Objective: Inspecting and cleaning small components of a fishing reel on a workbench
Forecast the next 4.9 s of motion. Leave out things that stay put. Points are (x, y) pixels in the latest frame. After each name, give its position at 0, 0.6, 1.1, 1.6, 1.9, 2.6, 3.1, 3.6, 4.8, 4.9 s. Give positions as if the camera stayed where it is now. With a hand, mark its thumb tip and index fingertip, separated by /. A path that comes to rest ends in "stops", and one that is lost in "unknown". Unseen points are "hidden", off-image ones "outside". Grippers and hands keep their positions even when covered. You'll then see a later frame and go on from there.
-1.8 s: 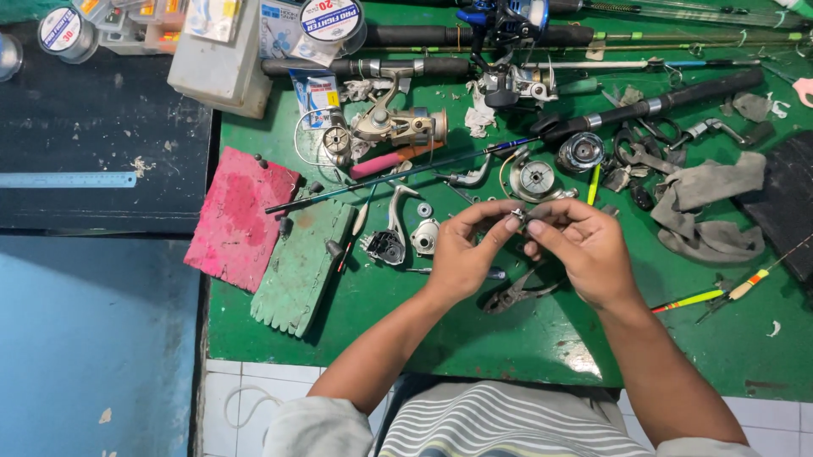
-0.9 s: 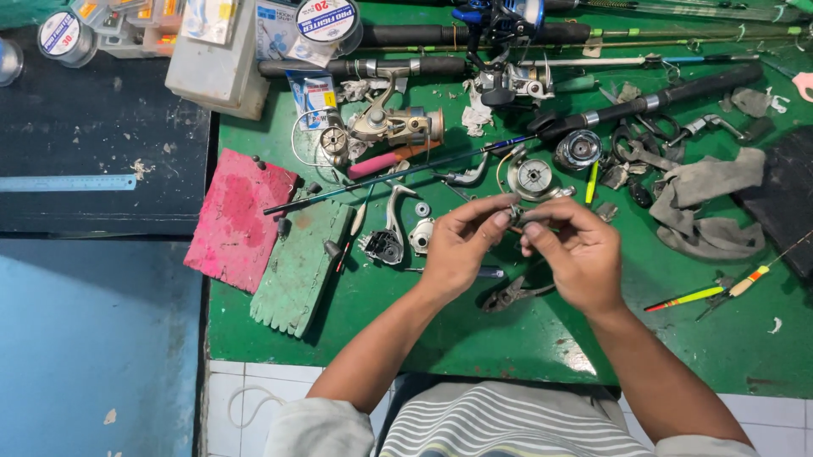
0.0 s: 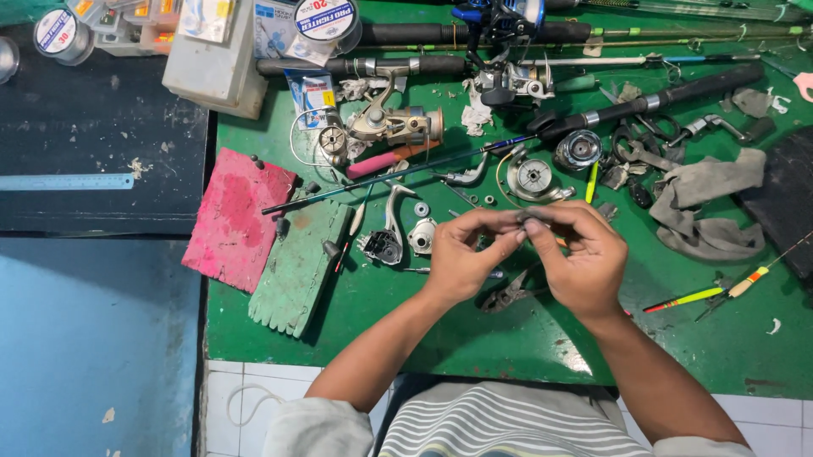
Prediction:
right hand: (528, 220)/(533, 207) (528, 221)/(530, 208) (548, 211)/(546, 201) (532, 222)/(534, 215) (534, 224)/(536, 216) (530, 228)/(540, 221) stops

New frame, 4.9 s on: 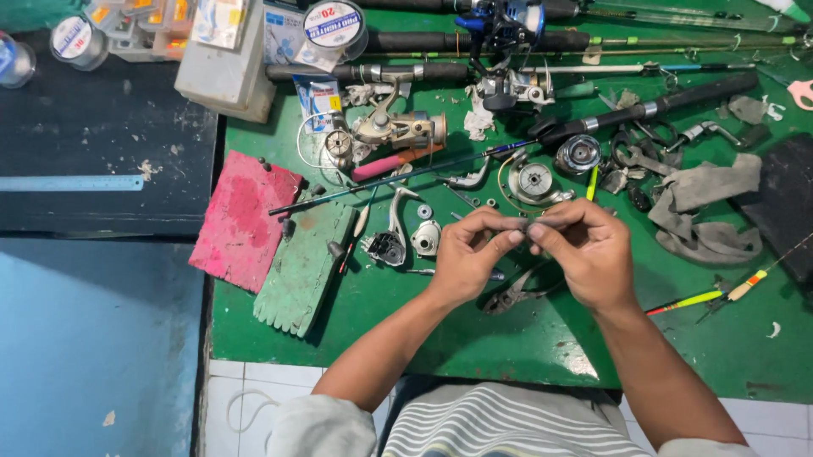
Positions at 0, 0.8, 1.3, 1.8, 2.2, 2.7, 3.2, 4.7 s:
small metal reel part: (527, 227) (527, 227) (525, 224) (527, 233) (532, 237) (537, 236) (532, 219) (692, 149)
grey cleaning cloth: (703, 209) (703, 209) (703, 209) (703, 209) (703, 209) (703, 209) (703, 209) (716, 261)
left hand: (526, 234)/(525, 224) (522, 232)/(521, 222) (521, 228)/(523, 214) (521, 237)/(527, 227) (531, 243)/(533, 229) (528, 243)/(533, 231) (530, 225)/(532, 213) (672, 162)/(664, 145)
right hand: (533, 227)/(544, 223) (537, 223)/(545, 219) (547, 224)/(552, 215) (565, 219)/(571, 212) (539, 241)/(550, 230) (543, 231)/(556, 225) (537, 223)/(548, 217) outside

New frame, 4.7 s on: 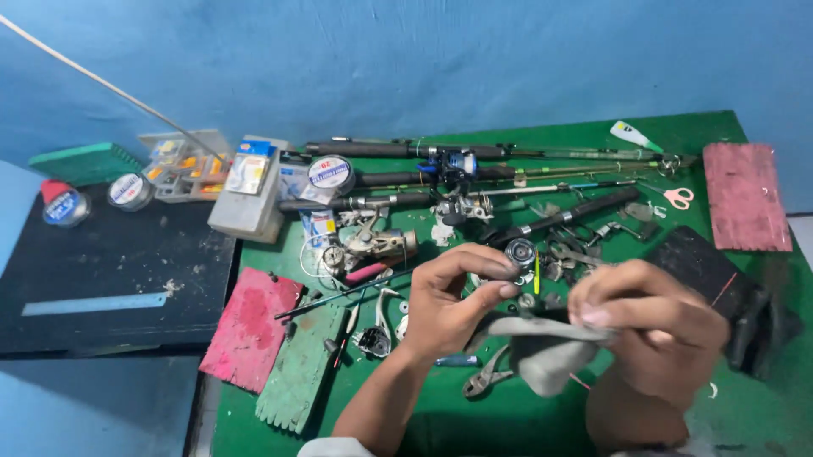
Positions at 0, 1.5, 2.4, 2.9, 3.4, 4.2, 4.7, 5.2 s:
small metal reel part: (522, 278) (476, 243) (533, 221) (531, 223) (511, 225) (496, 224) stops
grey cleaning cloth: (546, 349) (493, 280) (524, 273) (479, 262) (459, 242) (466, 229) (471, 231) (475, 230)
left hand: (513, 286)/(507, 276) (466, 242)/(467, 237) (510, 286)/(500, 273) (455, 245)/(478, 230) (469, 242)/(459, 239) (471, 241)/(484, 222) (473, 252)/(484, 228) (473, 256)/(486, 228)
right hand: (594, 332)/(591, 315) (513, 253)/(525, 243) (536, 229)/(540, 215) (528, 230)/(540, 223) (512, 237)/(521, 223) (495, 232)/(506, 222) (505, 232)/(505, 227) (501, 235)/(502, 230)

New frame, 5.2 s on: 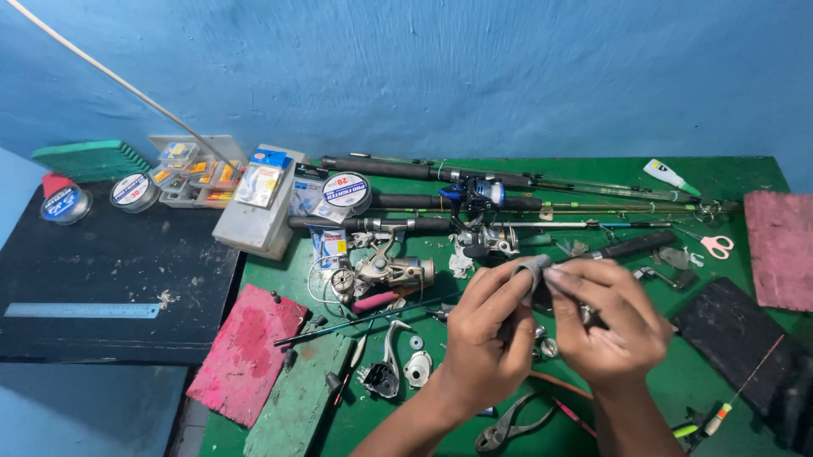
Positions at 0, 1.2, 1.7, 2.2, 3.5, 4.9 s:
small metal reel part: (546, 269) (534, 275) (527, 276) (529, 276) (541, 284) (531, 282)
grey cleaning cloth: (531, 274) (519, 282) (514, 276) (516, 278) (507, 282) (509, 282)
left hand: (523, 301)/(540, 272) (515, 289)/(524, 274) (505, 282)/(513, 269) (506, 285)/(517, 271) (517, 286)/(512, 270) (517, 289)/(506, 254)
right hand: (555, 280)/(557, 274) (538, 287)/(546, 282) (528, 291)/(532, 288) (533, 287)/(535, 288) (546, 300)/(558, 293) (527, 293)/(537, 292)

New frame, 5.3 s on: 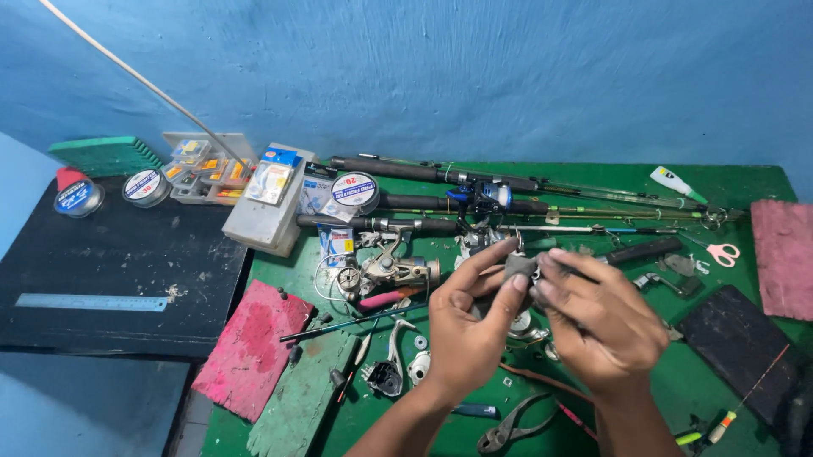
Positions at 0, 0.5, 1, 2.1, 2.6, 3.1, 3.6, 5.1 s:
right hand: (535, 288)/(539, 288) (544, 274)/(549, 273) (530, 284)/(541, 283) (545, 266)/(552, 273) (540, 264)/(550, 264) (536, 281)/(548, 278) (533, 284)/(537, 283) (545, 271)/(546, 264)

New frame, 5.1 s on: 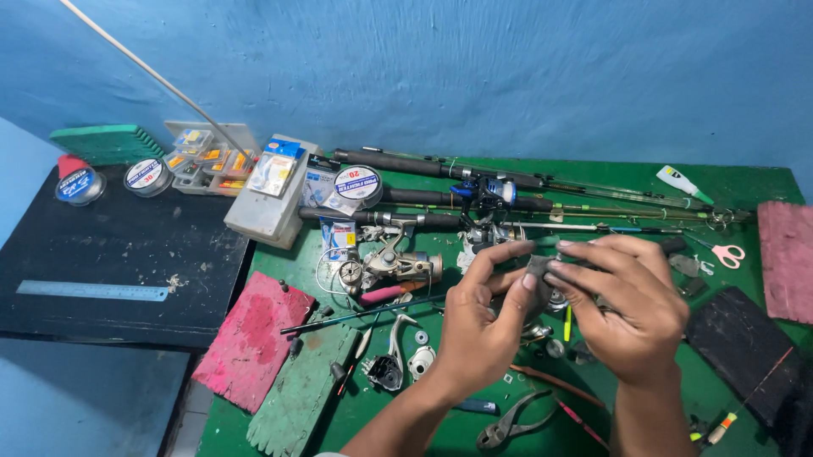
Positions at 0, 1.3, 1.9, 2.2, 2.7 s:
grey cleaning cloth: (537, 279) (529, 288) (533, 300) (532, 299) (535, 290)
right hand: (552, 271)/(554, 264) (540, 282)/(548, 276) (559, 278)/(557, 270) (548, 280)/(550, 274) (548, 284)/(553, 281)

